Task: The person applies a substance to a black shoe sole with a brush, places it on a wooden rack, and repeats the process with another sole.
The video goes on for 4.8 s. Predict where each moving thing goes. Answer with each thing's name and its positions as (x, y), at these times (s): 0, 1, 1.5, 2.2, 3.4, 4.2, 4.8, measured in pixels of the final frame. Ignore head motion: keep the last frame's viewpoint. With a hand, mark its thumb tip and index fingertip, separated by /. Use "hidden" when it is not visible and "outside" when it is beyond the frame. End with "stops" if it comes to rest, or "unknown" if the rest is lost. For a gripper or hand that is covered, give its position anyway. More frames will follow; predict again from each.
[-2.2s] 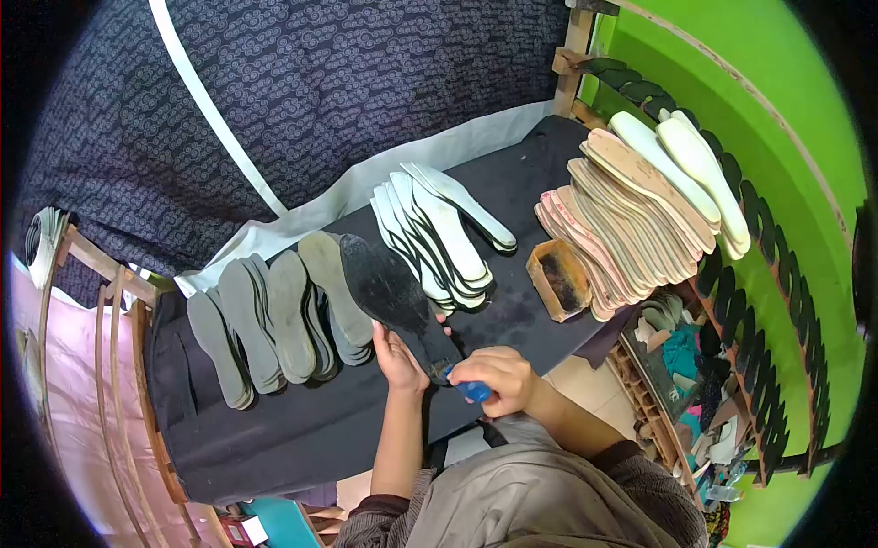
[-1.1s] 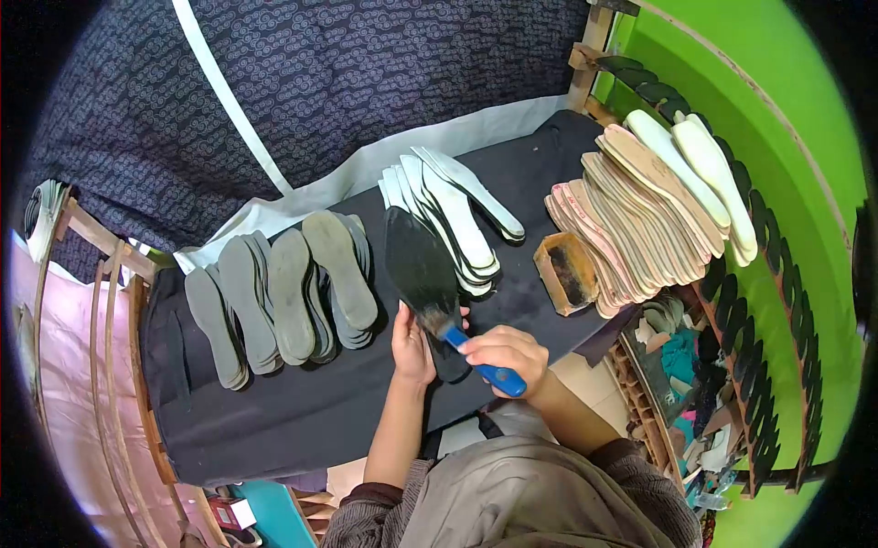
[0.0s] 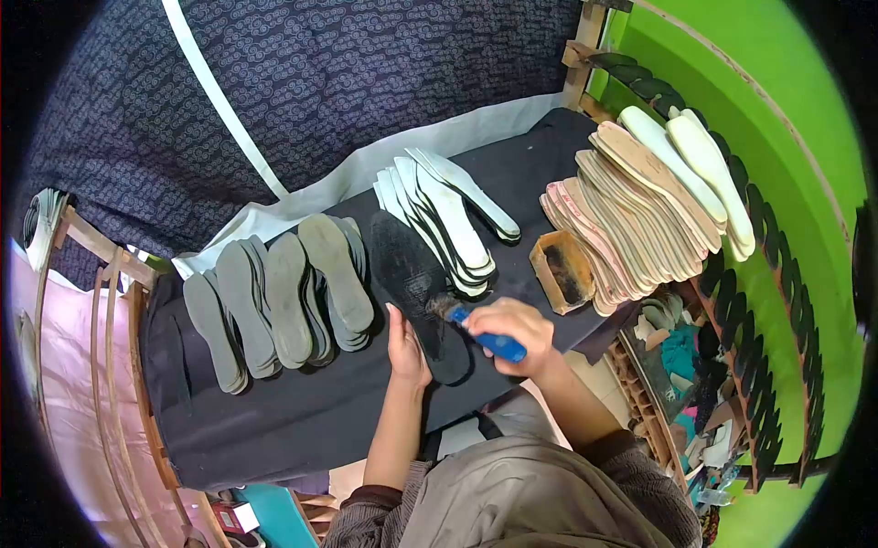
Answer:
black shoe sole: (418, 293) (405, 292) (403, 292) (421, 285) (399, 288) stops
blue-handled brush: (475, 327) (471, 334) (465, 333) (475, 339) (463, 374) (467, 365) (459, 334)
left hand: (382, 304)/(422, 282) (372, 301)/(419, 282) (363, 302)/(408, 280) (395, 299)/(432, 282) (378, 298)/(417, 274) unknown
right hand: (483, 344)/(474, 327) (484, 340)/(475, 330) (484, 346)/(470, 333) (491, 346)/(483, 337) (474, 384)/(460, 370) (478, 376)/(465, 364) (464, 345)/(460, 335)

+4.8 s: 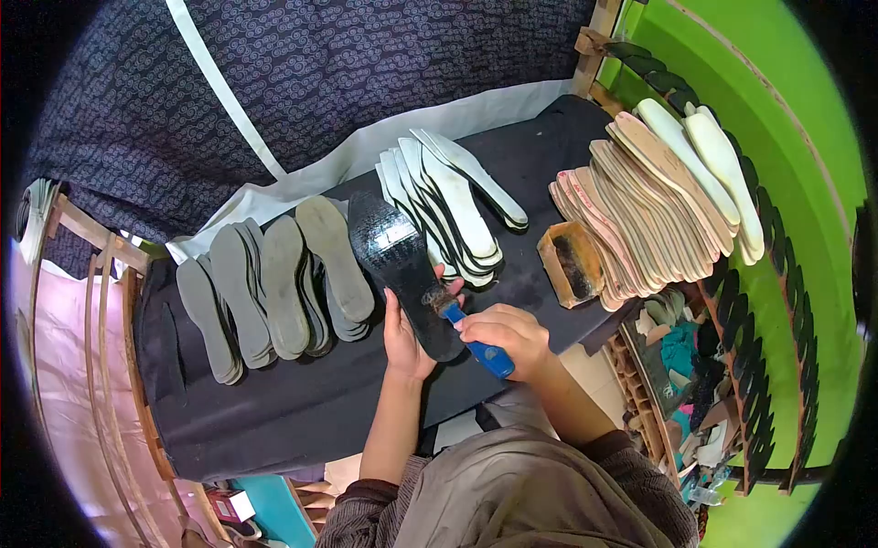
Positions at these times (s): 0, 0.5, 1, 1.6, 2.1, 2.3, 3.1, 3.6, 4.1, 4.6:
black shoe sole: (405, 274) (407, 273) (397, 276) (387, 276) (390, 277) (391, 277) (393, 277) (388, 275) (403, 277) (397, 276)
blue-handled brush: (468, 332) (479, 314) (479, 327) (486, 365) (487, 370) (485, 379) (492, 354) (489, 356) (487, 359) (488, 369)
left hand: (383, 289)/(427, 263) (392, 289)/(441, 268) (379, 291)/(427, 266) (366, 294)/(407, 261) (367, 294)/(407, 260) (368, 295)/(412, 262) (370, 295)/(415, 265) (366, 294)/(411, 264) (380, 294)/(427, 267) (376, 294)/(418, 267)
right hand: (472, 342)/(469, 333) (492, 332)/(481, 315) (494, 343)/(485, 332) (489, 369)/(485, 367) (491, 388)/(484, 373) (494, 387)/(486, 380) (496, 370)/(488, 356) (494, 367)/(489, 355) (494, 370)/(485, 356) (501, 375)/(491, 367)

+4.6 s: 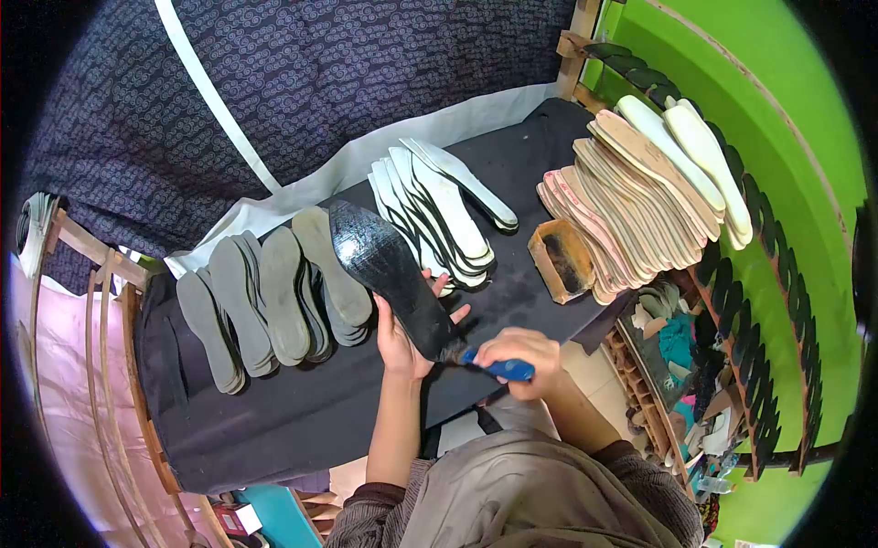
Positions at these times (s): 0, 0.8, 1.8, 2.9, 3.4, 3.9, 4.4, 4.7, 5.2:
black shoe sole: (392, 278) (400, 280) (624, 308) hidden hidden hidden hidden hidden hidden
blue-handled brush: (484, 362) (595, 285) hidden hidden hidden hidden hidden (572, 283) (572, 283)
left hand: (373, 296)/(412, 268) (377, 299)/(414, 268) (600, 335)/(610, 290) unknown
right hand: (498, 367)/(487, 358) (609, 310)/(607, 284) (662, 393)/(698, 346) unknown

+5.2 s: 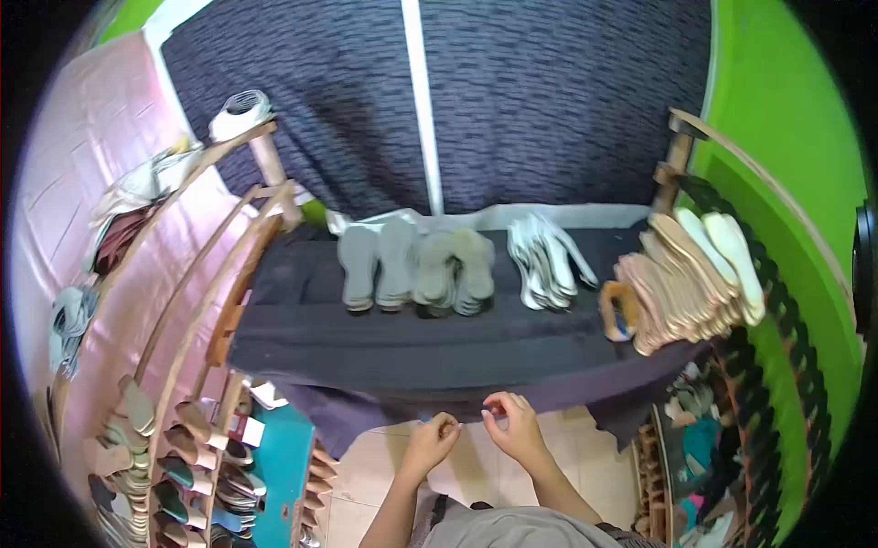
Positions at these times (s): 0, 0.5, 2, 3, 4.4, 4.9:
blue-handled brush: (620, 319) (620, 319) (620, 319) (636, 307) (588, 313) (592, 314)
black shoe sole: hidden (281, 275) (483, 295) (572, 300) stops
left hand: (462, 426)/(454, 426) (293, 334)/(284, 323) (479, 322)/(459, 299) (538, 306)/(572, 308) (529, 315)/(559, 316) (538, 311)/(563, 313)
right hand: (488, 414)/(490, 405) (309, 339)/(310, 319) (503, 317)/(505, 306) (641, 314)/(641, 295) (597, 320)/(595, 304) (602, 321)/(598, 305)

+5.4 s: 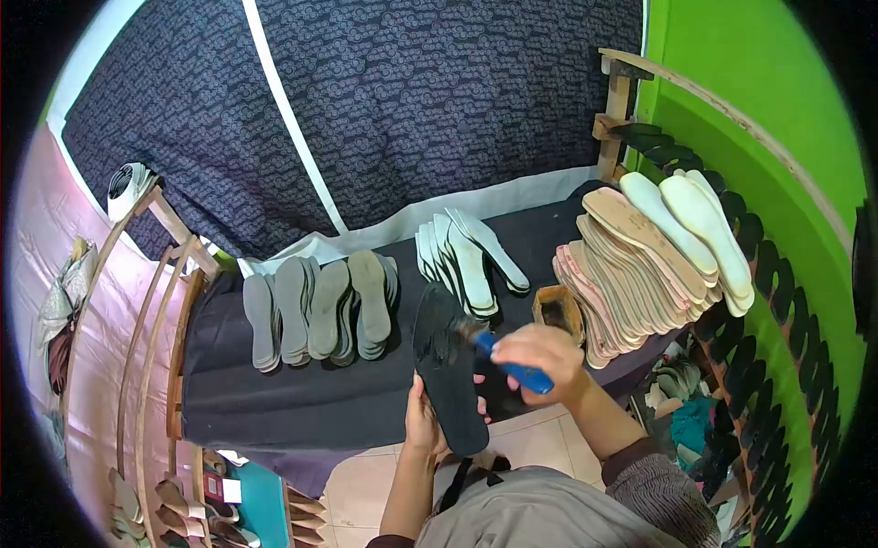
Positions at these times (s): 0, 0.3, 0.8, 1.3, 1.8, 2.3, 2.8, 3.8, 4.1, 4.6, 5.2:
blue-handled brush: (502, 355) (491, 375) (479, 342) (445, 397) (438, 408) (429, 430) (422, 403) (436, 393) (439, 379) (436, 381) (437, 364)
black shoe sole: (447, 369) (434, 368) (442, 379) (423, 369) (420, 362) (396, 360) (396, 360) (419, 380) (404, 381) (389, 377) (393, 382)
left hand: (410, 376)/(459, 362) (401, 378)/(450, 363) (404, 385)/(461, 377) (382, 382)/(421, 361) (388, 375)/(425, 355) (364, 374)/(406, 351) (358, 373)/(406, 351) (378, 387)/(424, 366) (370, 393)/(422, 376) (352, 390)/(416, 373) (354, 395)/(416, 377)
right hand: (502, 374)/(498, 355) (498, 392)/(485, 377) (483, 351)/(477, 339) (454, 412)/(444, 402) (445, 422)/(439, 408) (454, 429)/(430, 423) (446, 414)/(424, 410) (448, 413)/(437, 403) (451, 402)/(443, 381) (444, 394)/(439, 378) (450, 369)/(443, 359)

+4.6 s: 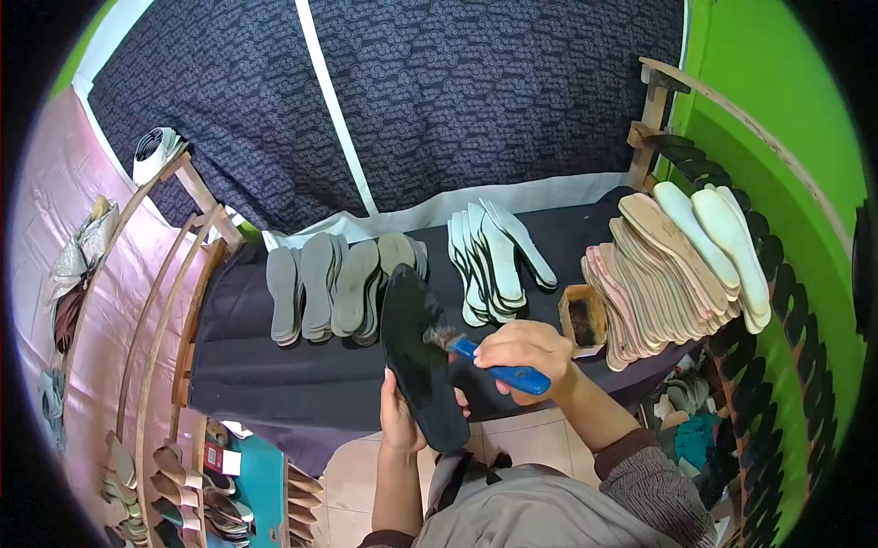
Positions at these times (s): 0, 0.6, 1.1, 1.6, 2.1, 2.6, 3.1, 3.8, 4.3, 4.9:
blue-handled brush: (486, 359) (488, 343) (482, 358) (500, 326) (483, 368) (480, 361) (462, 367) (363, 376) (331, 388) (320, 409)
black shoe sole: (420, 358) (422, 363) (425, 361) (442, 362) (422, 345) (425, 341) (412, 339) (328, 311) (310, 318) (298, 323)
left hand: (380, 368)/(446, 356) (381, 373)/(445, 361) (381, 370)/(445, 354) (400, 371)/(471, 366) (382, 362)/(425, 332) (390, 354)/(432, 326) (373, 348)/(414, 326) (301, 316)/(336, 294) (285, 322)/(319, 302) (273, 325)/(301, 306)
right hand: (484, 376)/(480, 359) (492, 351)/(485, 341) (489, 372)/(478, 357) (505, 341)/(497, 327) (489, 386)/(479, 367) (480, 378)/(478, 360) (466, 381)/(460, 370) (367, 388)/(351, 373) (338, 400)/(321, 387) (321, 424)/(310, 410)

